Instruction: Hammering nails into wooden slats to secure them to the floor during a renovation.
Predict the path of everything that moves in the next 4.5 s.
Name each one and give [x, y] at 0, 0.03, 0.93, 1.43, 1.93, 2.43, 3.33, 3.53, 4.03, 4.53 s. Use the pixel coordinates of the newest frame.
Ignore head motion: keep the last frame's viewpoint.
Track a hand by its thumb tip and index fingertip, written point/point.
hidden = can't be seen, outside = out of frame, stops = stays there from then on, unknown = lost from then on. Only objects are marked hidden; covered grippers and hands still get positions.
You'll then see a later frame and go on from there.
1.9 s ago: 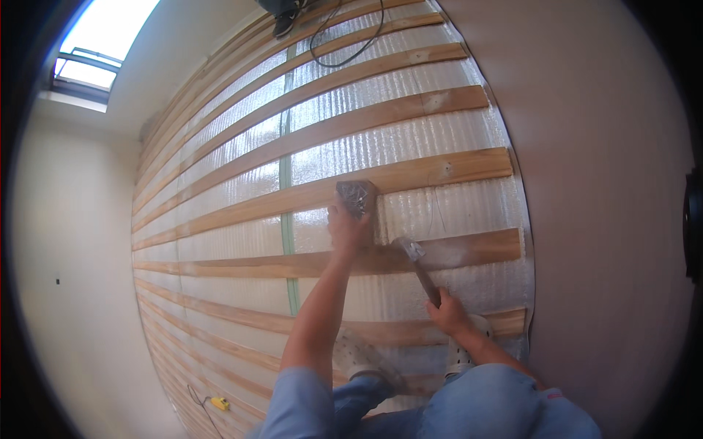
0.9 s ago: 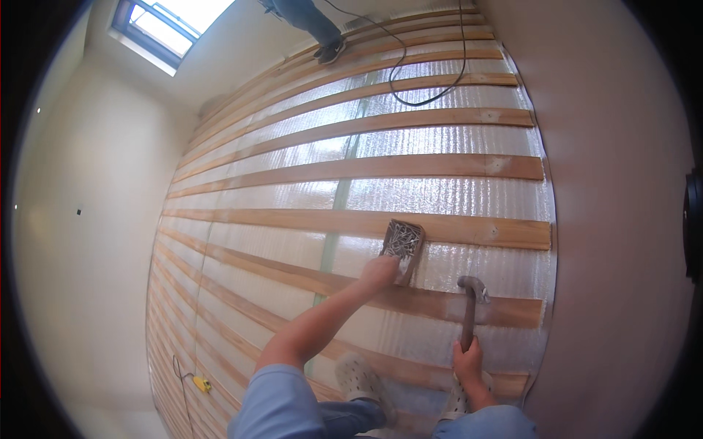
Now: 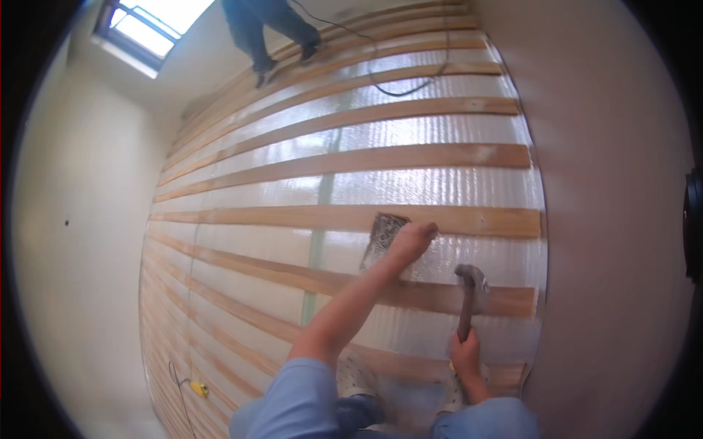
claw hammer with wooden handle: [467, 302] [465, 300] [477, 304] [469, 299] [504, 261] [490, 243] [490, 272] stops
white plastic wall plug: [436, 229] [432, 231] [466, 212] [469, 216] [471, 220] [471, 220] hidden hidden hidden hidden
left hand: [429, 236]/[426, 233] [431, 233]/[428, 230] [471, 224]/[471, 224] [469, 218]/[468, 219] [440, 234]/[446, 206] [443, 234]/[447, 205] [382, 239]/[381, 237] [372, 245]/[371, 244] [364, 241]/[363, 236] [414, 231]/[423, 216]
right hand: [449, 331]/[456, 329] [450, 330]/[457, 329] [454, 332]/[460, 331] [458, 331]/[464, 328] [492, 305]/[489, 302] [490, 275]/[491, 269] [488, 298]/[484, 308] stops

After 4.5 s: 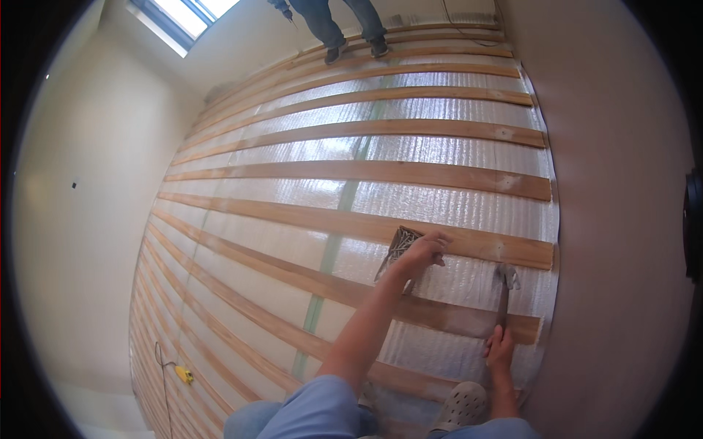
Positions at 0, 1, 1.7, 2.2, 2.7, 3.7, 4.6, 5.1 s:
claw hammer with wooden handle: [504, 301] [498, 306] [502, 307] [510, 279] [521, 279] [511, 274] [531, 273] [514, 277]
left hand: [443, 251]/[453, 238] [493, 245]/[490, 239] [494, 247]/[493, 240] [496, 253]/[493, 232] [470, 257]/[477, 233] [464, 254]/[471, 232] [465, 257]/[472, 232] [467, 261]/[477, 234]
right hand: [498, 326]/[494, 338] [491, 334]/[491, 337] [494, 337]/[492, 342] [507, 314]/[503, 321] [510, 310]/[510, 312] [511, 307]/[509, 313] [517, 312]/[509, 318] [519, 310]/[517, 318]

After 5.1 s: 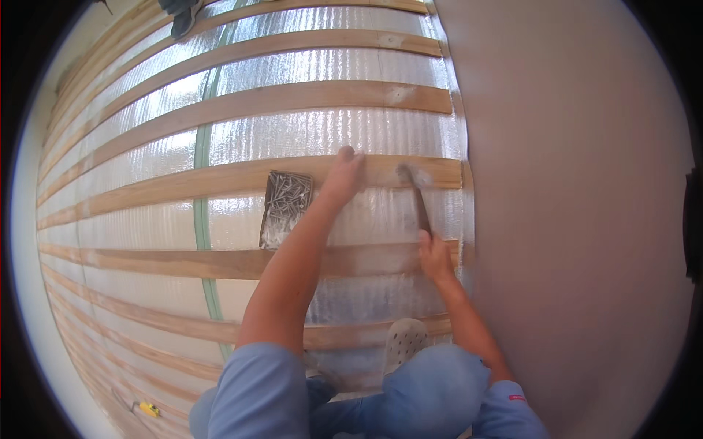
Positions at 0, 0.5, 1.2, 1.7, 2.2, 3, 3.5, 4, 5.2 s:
claw hammer with wooden handle: [420, 202] [417, 197] [436, 187] [430, 176] [435, 191] [372, 184] [361, 197] [356, 200] [379, 192]
small box of nails and wall plugs: [286, 209] [286, 209] [286, 209] [296, 206] [282, 211] [288, 210] [286, 208] [273, 160] [280, 114]
left hand: [357, 188]/[363, 157] [354, 176]/[359, 153] [312, 178]/[311, 168] [301, 198]/[296, 191] [270, 192]/[270, 188] [288, 234]/[278, 229] [298, 227]/[261, 200] [273, 184]/[242, 148] [284, 129]/[283, 129]
right hand: [435, 239]/[432, 244] [423, 232]/[425, 244] [446, 208]/[459, 214] [448, 197]/[463, 201] [448, 222]/[463, 231] [369, 218]/[376, 228] [363, 230]/[370, 234] [359, 232]/[367, 234] [376, 226]/[378, 228]

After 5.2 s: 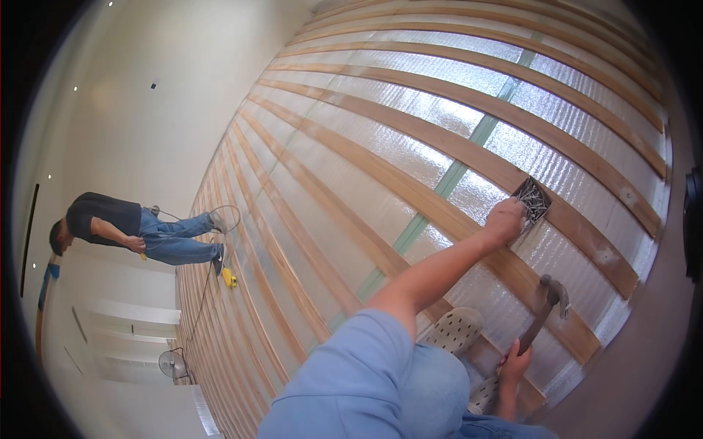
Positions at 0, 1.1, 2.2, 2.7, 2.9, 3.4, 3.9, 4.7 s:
claw hammer with wooden handle: [540, 317] [556, 343] [601, 313] [600, 291] [602, 289] [598, 286] [587, 308] [571, 322]
left hand: [519, 217]/[519, 216] [595, 254]/[596, 249] [580, 248]/[589, 228] [578, 248]/[590, 231] [577, 250]/[590, 229] [578, 250]/[591, 229] [585, 244]/[592, 233] [597, 256]/[598, 249]
right hand: [517, 339]/[516, 341] [531, 356]/[526, 361] [575, 340]/[570, 339] [587, 317]/[589, 315] [586, 317]/[591, 314] [585, 315]/[585, 314] [569, 332]/[567, 334] [554, 344]/[550, 345]

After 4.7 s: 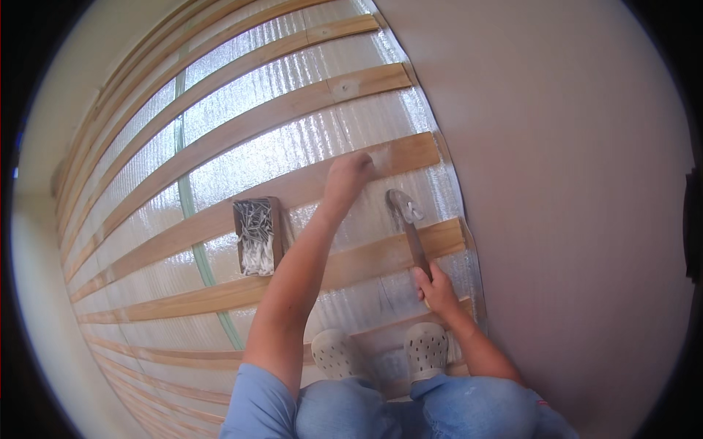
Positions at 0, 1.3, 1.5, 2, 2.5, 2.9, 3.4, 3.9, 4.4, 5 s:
claw hammer with wooden handle: [413, 237] [472, 161] [409, 200] [415, 184] [515, 210] [466, 203] [419, 186] [422, 250] [354, 195] [320, 195]
small box of nails and wall plugs: [258, 235] [258, 235] [258, 235] [258, 235] [258, 235] [258, 235] [258, 235] [258, 235] [267, 222] [250, 237]
left hand: [373, 168]/[369, 161] [337, 197]/[322, 162] [341, 192]/[326, 158] [339, 195]/[323, 159] [341, 195]/[324, 159] [343, 194]/[326, 158] [345, 194]/[328, 159] [300, 206]/[278, 184] [297, 223]/[250, 204] [271, 247]/[243, 209]
right hand: [419, 270]/[420, 270] [433, 235]/[427, 234] [424, 235]/[430, 233] [424, 231]/[424, 244] [456, 248]/[438, 235] [428, 239]/[421, 238] [427, 220]/[434, 234] [442, 275]/[446, 285] [377, 227]/[386, 236] [329, 228]/[336, 231]

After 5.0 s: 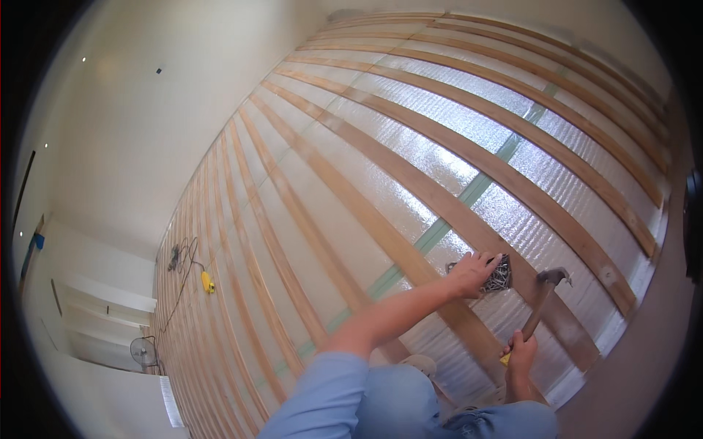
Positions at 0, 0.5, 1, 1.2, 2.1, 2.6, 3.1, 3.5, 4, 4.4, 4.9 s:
claw hammer with wooden handle: [537, 309] [543, 305] [544, 318] [541, 324] [544, 327] [559, 340] stops
small box of nails and wall plugs: [484, 274] [496, 257] [535, 216] [531, 222] [542, 221] stops
left hand: [480, 291]/[499, 254] [493, 275]/[513, 238] [533, 229]/[527, 192] [529, 231]/[522, 199] [527, 219]/[523, 216] [590, 273]/[594, 270] [597, 278]/[600, 274] [592, 283]/[594, 281] [600, 265]/[599, 263] [600, 268]/[599, 265] [598, 276]/[599, 273]
right hand: [518, 330]/[517, 336] [525, 334]/[525, 335] [527, 345]/[532, 345] [525, 350]/[529, 351] [528, 353]/[531, 355] [536, 356]/[538, 360] stops

